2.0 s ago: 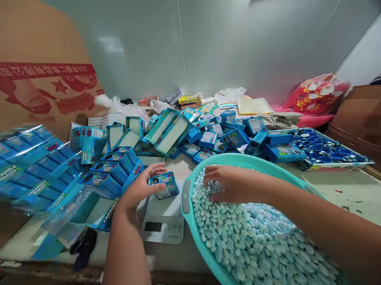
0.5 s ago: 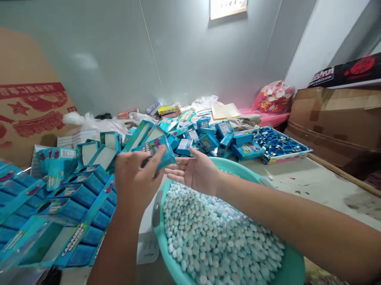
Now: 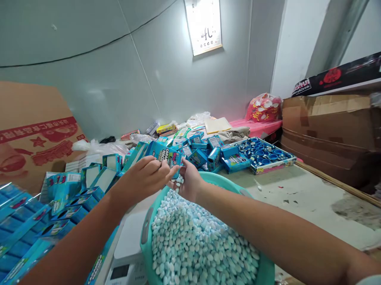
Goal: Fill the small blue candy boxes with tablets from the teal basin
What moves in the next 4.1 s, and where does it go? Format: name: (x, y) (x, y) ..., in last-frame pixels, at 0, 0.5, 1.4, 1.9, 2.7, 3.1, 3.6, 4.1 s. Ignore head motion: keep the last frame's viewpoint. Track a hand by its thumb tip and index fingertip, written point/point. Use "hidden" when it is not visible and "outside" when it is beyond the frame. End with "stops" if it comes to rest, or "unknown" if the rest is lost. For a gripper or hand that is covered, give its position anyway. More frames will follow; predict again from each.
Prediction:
small blue candy box: (167, 159) (155, 173) (168, 165) (162, 171) (132, 222) (132, 226) stops
left hand: (161, 168)/(176, 169) (150, 180)/(169, 175) (161, 172)/(176, 172) (156, 179)/(171, 176) (130, 224)/(129, 214) (119, 225)/(120, 203) (100, 215)/(107, 207) (149, 237)/(151, 228)

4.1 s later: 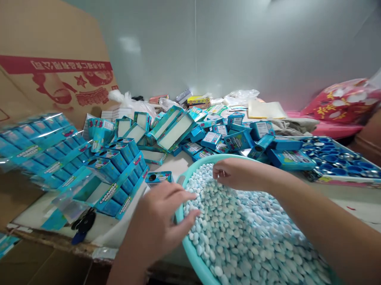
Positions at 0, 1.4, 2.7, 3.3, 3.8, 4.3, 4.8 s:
left hand: (188, 202)/(191, 195) (209, 188)/(212, 184) (158, 170)/(153, 168) (158, 167)/(153, 170) (152, 170)/(152, 169) (167, 175)/(169, 170) (244, 239)/(235, 238)

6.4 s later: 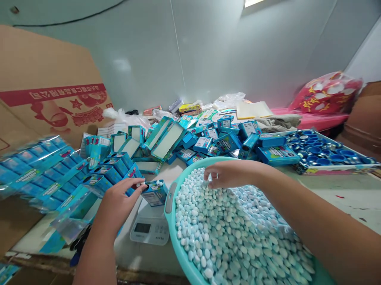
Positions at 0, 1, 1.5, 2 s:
left hand: (146, 184)/(146, 182) (148, 186)/(148, 184) (131, 181)/(129, 172) (96, 193)/(80, 182)

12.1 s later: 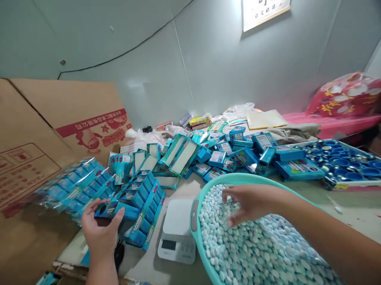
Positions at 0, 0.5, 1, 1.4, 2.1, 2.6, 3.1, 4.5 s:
small blue candy box: (114, 212) (122, 212) (121, 203) hidden hidden hidden hidden hidden
small blue candy box: hidden hidden (204, 152) (204, 150) (199, 161) (215, 164) (225, 175) (246, 188)
handful of pale blue tablets: hidden hidden hidden hidden hidden hidden (250, 210) (264, 169)
left hand: (121, 204)/(99, 197) (131, 204)/(117, 194) (193, 170)/(197, 164) (204, 158)/(206, 151) (197, 169)/(188, 154) (217, 173)/(208, 159) (230, 171)/(214, 160) (263, 198)/(257, 183)
right hand: (231, 225)/(226, 205) (247, 259)/(218, 206) (246, 248)/(230, 212) (248, 260)/(231, 197) (246, 245)/(230, 200) (245, 226)/(228, 204) (247, 223)/(240, 212) (245, 164)/(252, 165)

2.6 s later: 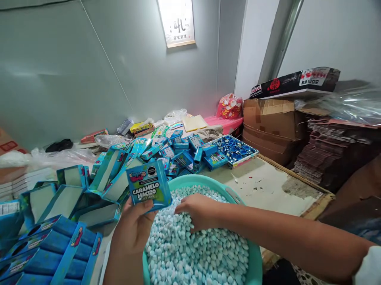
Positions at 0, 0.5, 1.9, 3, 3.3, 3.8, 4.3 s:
small blue candy box: (149, 186) (163, 192) (182, 199) (183, 200) (182, 202) stops
handful of pale blue tablets: hidden (191, 215) (191, 178) (192, 182) (192, 184) (189, 189) (190, 189)
left hand: (153, 195)/(146, 178) (168, 185)/(155, 175) (196, 202)/(192, 188) (196, 202)/(189, 185) (196, 203)/(191, 187) (196, 204)/(192, 188) (196, 206)/(194, 192)
right hand: (190, 232)/(174, 215) (190, 229)/(183, 221) (177, 177)/(183, 175) (181, 178)/(186, 179) (181, 181)/(187, 181) (186, 170)/(184, 181) (196, 162)/(181, 180)

